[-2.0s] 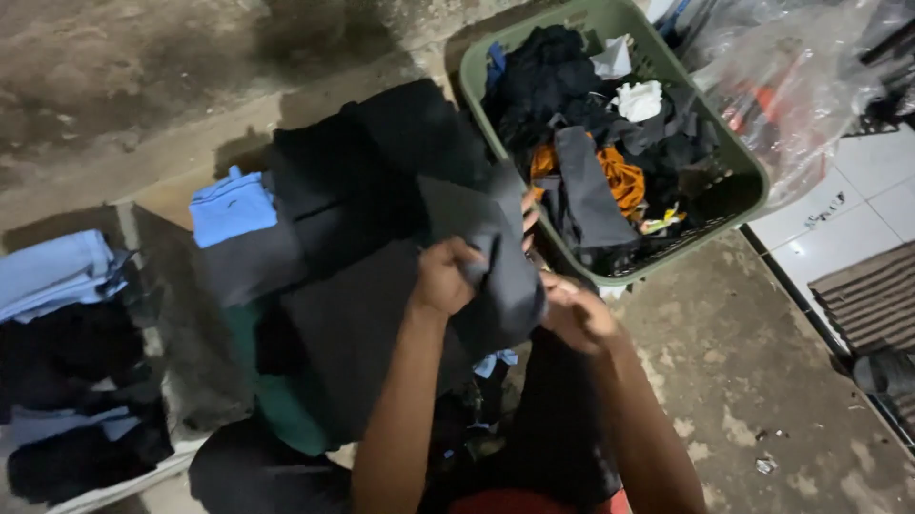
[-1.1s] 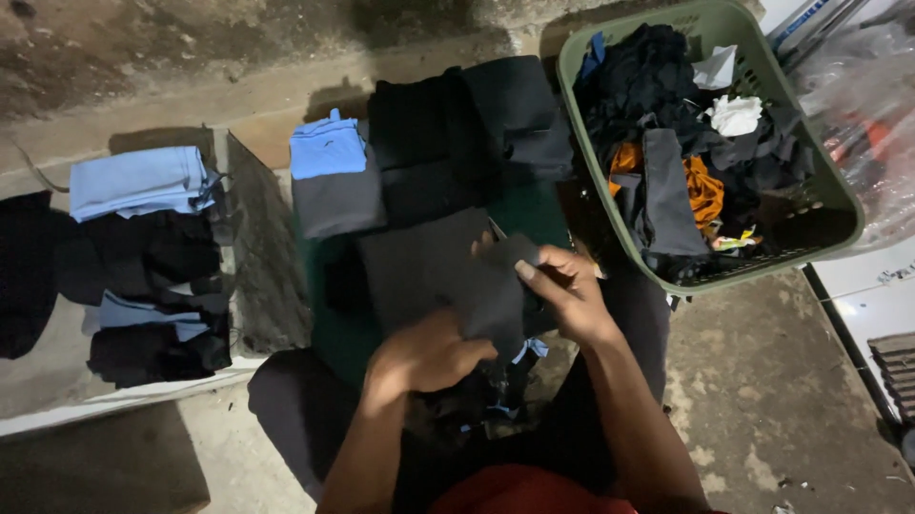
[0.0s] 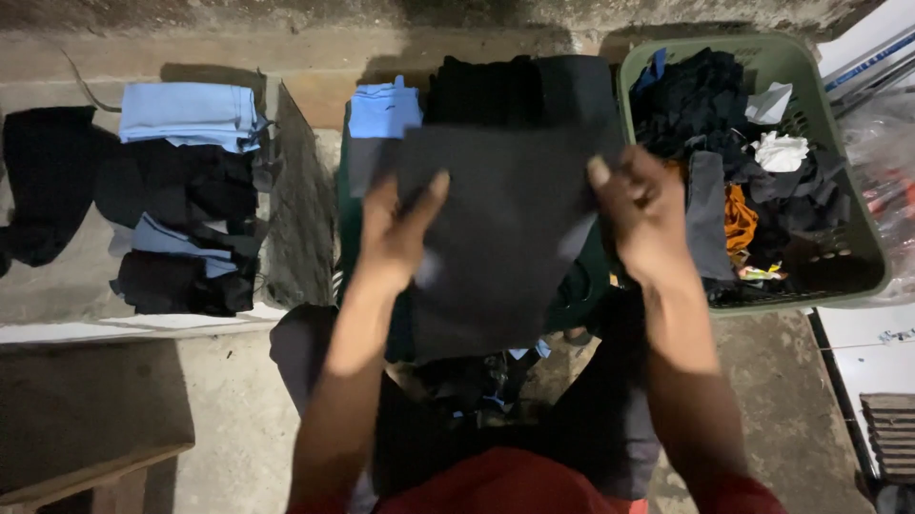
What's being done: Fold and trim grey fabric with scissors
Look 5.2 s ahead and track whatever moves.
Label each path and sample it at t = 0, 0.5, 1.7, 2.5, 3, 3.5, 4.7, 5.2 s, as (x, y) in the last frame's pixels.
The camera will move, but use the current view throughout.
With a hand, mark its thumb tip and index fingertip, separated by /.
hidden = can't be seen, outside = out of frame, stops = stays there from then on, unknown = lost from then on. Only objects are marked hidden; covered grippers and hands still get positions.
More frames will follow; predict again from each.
grey fabric piece: (497, 228) (499, 132) (467, 291) (467, 282) (467, 296) (497, 375) (462, 287) (459, 292)
left hand: (451, 182)/(453, 164) (406, 143)/(366, 195) (400, 287)/(390, 269) (408, 249)/(390, 246) (410, 262)/(402, 262) (432, 388)/(423, 387) (403, 251)/(384, 246) (414, 335)/(399, 335)
right hand: (595, 166)/(592, 182) (596, 121)/(633, 161) (518, 294)/(518, 294) (504, 244)/(507, 239) (519, 279)/(520, 278) (567, 388)/(566, 380) (490, 239)/(500, 240) (496, 339)/(503, 342)

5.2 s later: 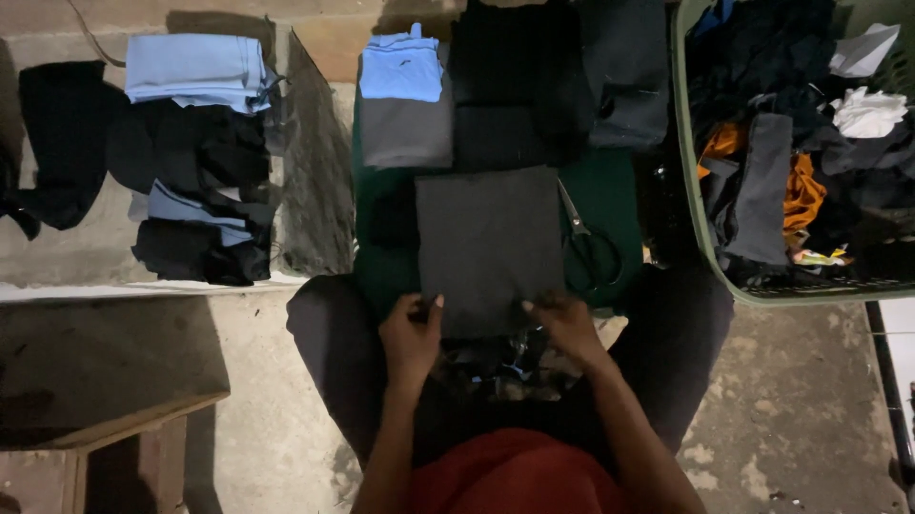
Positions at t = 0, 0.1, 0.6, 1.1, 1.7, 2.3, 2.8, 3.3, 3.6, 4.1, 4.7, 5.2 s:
grey fabric piece: (489, 254) (491, 259) (491, 254) (494, 247) (523, 243) stops
grey fabric piece: (762, 190) (762, 190) (762, 190) (762, 190) (766, 172) (771, 175) (764, 166) (773, 167) (771, 169) (767, 165) (750, 173) (818, 182)
left hand: (440, 298)/(425, 296) (442, 301)/(424, 299) (438, 300)/(417, 285) (551, 260)/(533, 205) (550, 255)/(532, 198) (552, 253)/(529, 198) (554, 253)/(533, 199) (554, 253)/(530, 199) (553, 254)/(531, 200) (649, 243)/(641, 224) (699, 230)/(697, 227) (752, 282)/(759, 228)
right hand: (527, 304)/(534, 306) (532, 311)/(539, 320) (536, 313)/(539, 323) (540, 315)/(539, 324) (730, 211)/(755, 216) (792, 210)/(786, 220) (740, 211)/(737, 223) (737, 219)/(735, 225) (767, 211)/(757, 223) (732, 207)/(733, 215) (749, 211)/(741, 226) outside

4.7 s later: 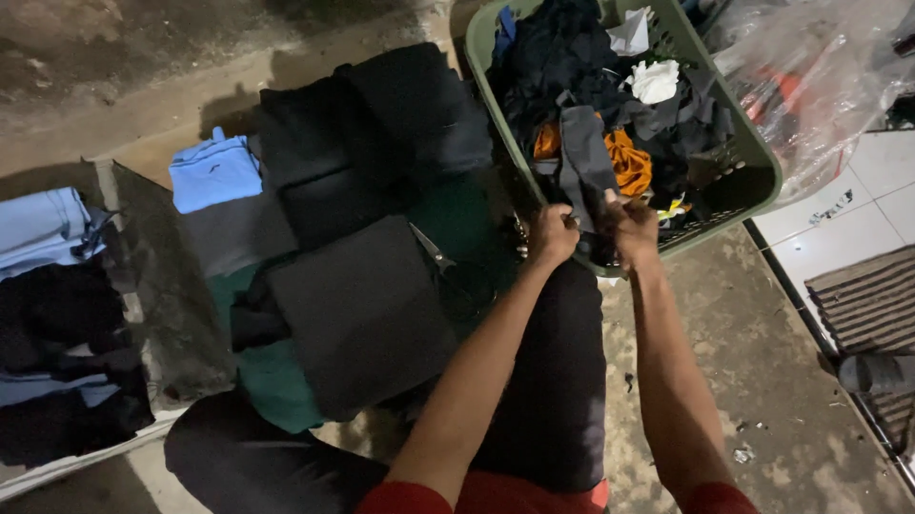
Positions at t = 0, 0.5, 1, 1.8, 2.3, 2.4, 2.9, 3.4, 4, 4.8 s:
grey fabric piece: (586, 164) (615, 166) (655, 153) (546, 230) (385, 257) (287, 296) (308, 280) (284, 313) (357, 359) (470, 381)
left hand: (574, 221)/(574, 218) (623, 256)/(611, 207) (613, 184)/(560, 188) (482, 209)/(458, 262) (336, 222)/(317, 276) (307, 217)/(338, 272) (214, 243)/(266, 288) (154, 223)/(176, 180) (230, 373)/(232, 366) (420, 404)/(454, 390)
right hand: (607, 192)/(608, 206) (724, 143)/(698, 146) (836, 119)/(802, 124) (747, 141)/(719, 155) (578, 125)/(569, 155) (557, 129)/(515, 138) (432, 265)/(414, 265) (456, 288)/(448, 297) (510, 262)/(500, 265) (516, 309)/(495, 299)

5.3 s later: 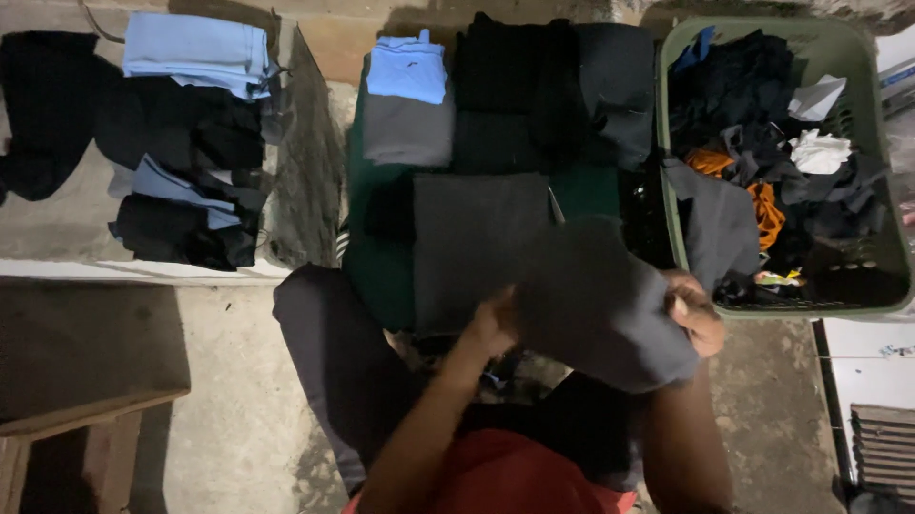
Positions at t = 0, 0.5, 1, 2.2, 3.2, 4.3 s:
grey fabric piece: (600, 307) (521, 268) (490, 270) (480, 274) (569, 252) (502, 215)
left hand: (516, 280)/(501, 301) (412, 247)/(409, 219) (384, 212)/(366, 179) (387, 235)/(377, 236) (421, 161)/(416, 143) (449, 224)/(440, 208)
right hand: (676, 306)/(647, 312) (650, 276)/(642, 260) (586, 265)/(592, 258) (562, 293)/(560, 297) (688, 268)/(707, 214) (548, 217)/(575, 134)

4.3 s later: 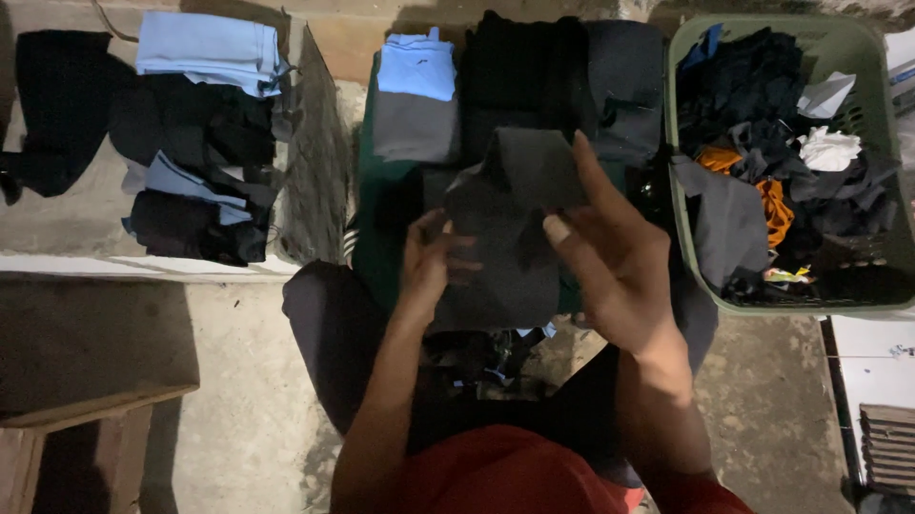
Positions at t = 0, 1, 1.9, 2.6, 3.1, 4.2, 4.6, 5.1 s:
grey fabric piece: (508, 221) (520, 273) (521, 368) (493, 246) (490, 243) (492, 228) stops
left hand: (454, 229)/(444, 212) (497, 276)/(519, 258) (439, 386)/(440, 364) (431, 190)/(432, 213) (433, 180)/(431, 194) (482, 235)/(475, 202) (485, 235)/(473, 200) (521, 250)/(495, 208)
right hand: (555, 225)/(583, 142) (578, 300)/(575, 267) (607, 373)/(603, 353) (530, 176)/(530, 172) (525, 171)/(527, 175) (483, 226)/(495, 191) (486, 225)/(504, 193) (656, 193)/(692, 180)

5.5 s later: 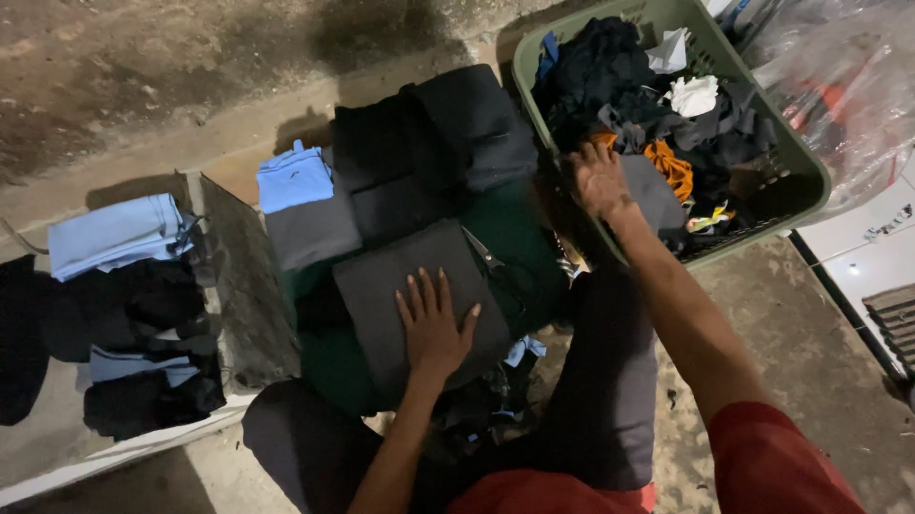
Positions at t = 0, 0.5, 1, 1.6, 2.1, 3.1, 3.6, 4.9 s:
grey fabric piece: (646, 193) (630, 207) (654, 195) (737, 117) (661, 177) (504, 300) (463, 386) (385, 386)
left hand: (478, 307)/(440, 274) (478, 306)/(439, 271) (478, 308)/(440, 272) (479, 310)/(440, 275) (496, 303)/(464, 274) (462, 310)/(453, 272) (492, 386)/(520, 329) (434, 355)/(449, 334)
right hand: (574, 169)/(564, 157) (611, 156)/(628, 154) (674, 135)/(680, 148) outside/(880, 4) unknown

